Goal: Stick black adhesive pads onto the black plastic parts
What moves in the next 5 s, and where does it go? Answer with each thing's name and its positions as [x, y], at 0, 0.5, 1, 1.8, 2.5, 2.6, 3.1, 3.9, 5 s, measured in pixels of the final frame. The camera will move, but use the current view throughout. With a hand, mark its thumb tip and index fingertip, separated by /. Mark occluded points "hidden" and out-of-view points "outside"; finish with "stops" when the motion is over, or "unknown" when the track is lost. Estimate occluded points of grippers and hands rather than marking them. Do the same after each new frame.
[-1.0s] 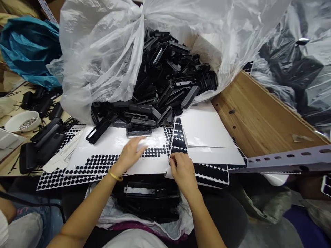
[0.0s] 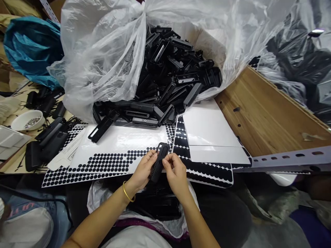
black plastic part: [159, 163] [159, 166] [166, 169] [160, 177] [155, 180] [156, 185] hidden hidden hidden
black plastic part: [144, 122] [144, 122] [144, 122] [144, 122] [144, 122] [144, 122] [145, 122] [144, 142] [160, 163]
left hand: [160, 153]/[160, 155] [161, 154]/[161, 160] [168, 157]/[167, 160] [166, 164]/[167, 160] [164, 176]/[165, 170] [162, 177]/[164, 172] [141, 125]/[147, 118] [147, 145]/[146, 144] [161, 157]/[166, 155]
right hand: [165, 159]/[165, 164] [185, 164]/[182, 165] [175, 172]/[173, 177] [172, 161]/[173, 167] [173, 162]/[174, 160] [176, 161]/[176, 159] [164, 157]/[162, 158] [167, 158]/[167, 163] [172, 162]/[171, 165]

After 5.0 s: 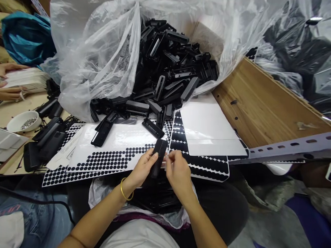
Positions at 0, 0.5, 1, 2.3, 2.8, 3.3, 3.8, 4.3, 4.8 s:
black plastic part: [153, 128] [153, 128] [153, 128] [153, 128] [153, 128] [151, 131] [158, 153] stops
left hand: [159, 152]/[164, 150] [164, 156]/[167, 155] [164, 158]/[165, 147] [165, 165]/[163, 144] [151, 163]/[160, 154] [151, 132]/[153, 134] [159, 150]/[160, 149] [160, 150]/[160, 149] [157, 149]/[160, 148]
right hand: [170, 157]/[169, 159] [178, 167]/[176, 172] [167, 160]/[170, 165] [164, 160]/[165, 164] [182, 154]/[182, 156] [164, 146]/[162, 149] [162, 150]/[164, 154] [160, 153]/[162, 158] [166, 154]/[170, 159]

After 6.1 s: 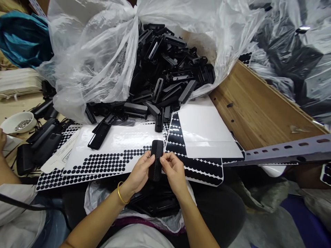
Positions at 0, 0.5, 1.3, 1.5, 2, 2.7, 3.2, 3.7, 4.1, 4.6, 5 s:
black plastic part: [156, 161] [155, 158] [159, 156] [161, 157] [159, 156] [158, 155] [157, 154] hidden hidden hidden hidden
black plastic part: [159, 121] [159, 121] [159, 121] [159, 121] [159, 121] [159, 121] [159, 121] [159, 121] [156, 117] [147, 149] [153, 156]
left hand: [157, 154]/[159, 155] [157, 153]/[159, 152] [160, 157]/[162, 147] [160, 158]/[162, 148] [159, 157]/[160, 145] [158, 157]/[158, 144] [163, 165]/[159, 144] [155, 151]/[157, 142] [159, 121]/[155, 123] [147, 143]/[148, 145] [154, 150]/[154, 152]
right hand: [160, 156]/[162, 162] [164, 156]/[165, 158] [169, 165]/[170, 170] [165, 162]/[166, 167] [161, 161]/[162, 166] [161, 160]/[162, 165] [160, 160]/[161, 163] [179, 156]/[178, 158] [158, 153]/[156, 154] [158, 149]/[158, 153] [158, 153]/[158, 157]

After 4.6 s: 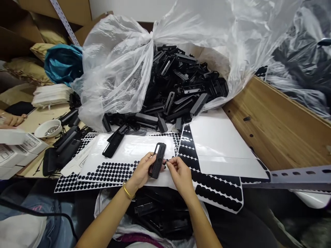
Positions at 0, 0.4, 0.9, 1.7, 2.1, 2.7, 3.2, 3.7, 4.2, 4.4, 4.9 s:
black plastic part: [157, 161] [163, 168] [166, 174] [169, 187] [168, 187] [164, 188] hidden hidden hidden hidden hidden
black plastic part: [113, 145] [113, 145] [113, 145] [113, 145] [113, 145] [113, 145] [113, 145] [134, 152] [148, 157] [152, 163] [162, 172]
left hand: [158, 155]/[158, 156] [165, 162]/[165, 164] [169, 164]/[168, 171] [174, 174]/[175, 168] [173, 174]/[174, 169] [172, 178]/[172, 171] [137, 155]/[134, 147] [134, 147]/[134, 150] [148, 154]/[147, 159] [152, 153]/[151, 158] [161, 160]/[161, 166]
right hand: [168, 161]/[168, 165] [169, 165]/[168, 170] [183, 174]/[180, 175] [183, 171]/[183, 177] [178, 170]/[179, 176] [174, 171]/[173, 175] [176, 166]/[173, 167] [165, 166]/[164, 168] [165, 166]/[164, 169] [165, 166]/[164, 169] [167, 167]/[166, 171]

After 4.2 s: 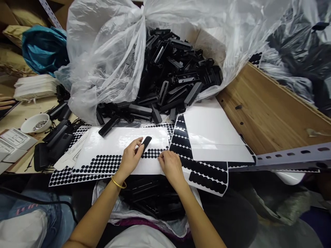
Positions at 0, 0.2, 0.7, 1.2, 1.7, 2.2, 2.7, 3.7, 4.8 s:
black plastic part: [143, 147] [146, 152] [156, 160] [157, 159] [164, 160] [164, 158] [163, 157] [162, 167] hidden
black plastic part: [109, 126] [109, 126] [109, 126] [109, 126] [109, 126] [109, 126] [109, 126] [109, 126] [147, 152]
left hand: [143, 144]/[143, 149] [147, 143]/[147, 148] [156, 149]/[156, 155] [158, 150]/[156, 156] [165, 155]/[164, 155] [164, 155]/[166, 151] [164, 155]/[164, 150] [162, 180]/[167, 156] [149, 141]/[149, 145]
right hand: [160, 155]/[159, 158] [161, 155]/[159, 158] [162, 156]/[161, 160] [164, 158]/[163, 160] [189, 171]/[186, 175] [166, 161]/[168, 167] [164, 160]/[165, 166] [176, 158]/[179, 154] [168, 151]/[168, 152]

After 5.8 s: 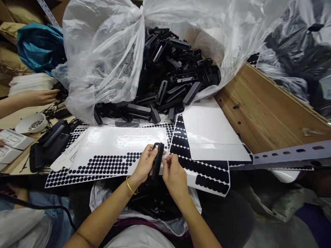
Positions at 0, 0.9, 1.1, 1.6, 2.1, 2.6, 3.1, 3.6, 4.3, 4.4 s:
black plastic part: [156, 162] [162, 169] [161, 174] [159, 176] [158, 177] [158, 177] [158, 176] [155, 177] hidden hidden
left hand: [158, 147]/[158, 149] [167, 153]/[167, 155] [166, 157]/[166, 159] [167, 159]/[166, 163] [165, 161]/[165, 163] [170, 166]/[166, 162] [168, 166]/[166, 162] [165, 171]/[166, 168] [121, 120]/[126, 117] [122, 120]/[127, 120]
right hand: [167, 161]/[166, 163] [174, 167]/[174, 172] [172, 159]/[172, 163] [170, 159]/[170, 164] [169, 159]/[168, 163] [169, 159]/[167, 164] [170, 161]/[166, 161] [173, 162]/[171, 155] [167, 157]/[164, 157] [166, 156]/[164, 158]

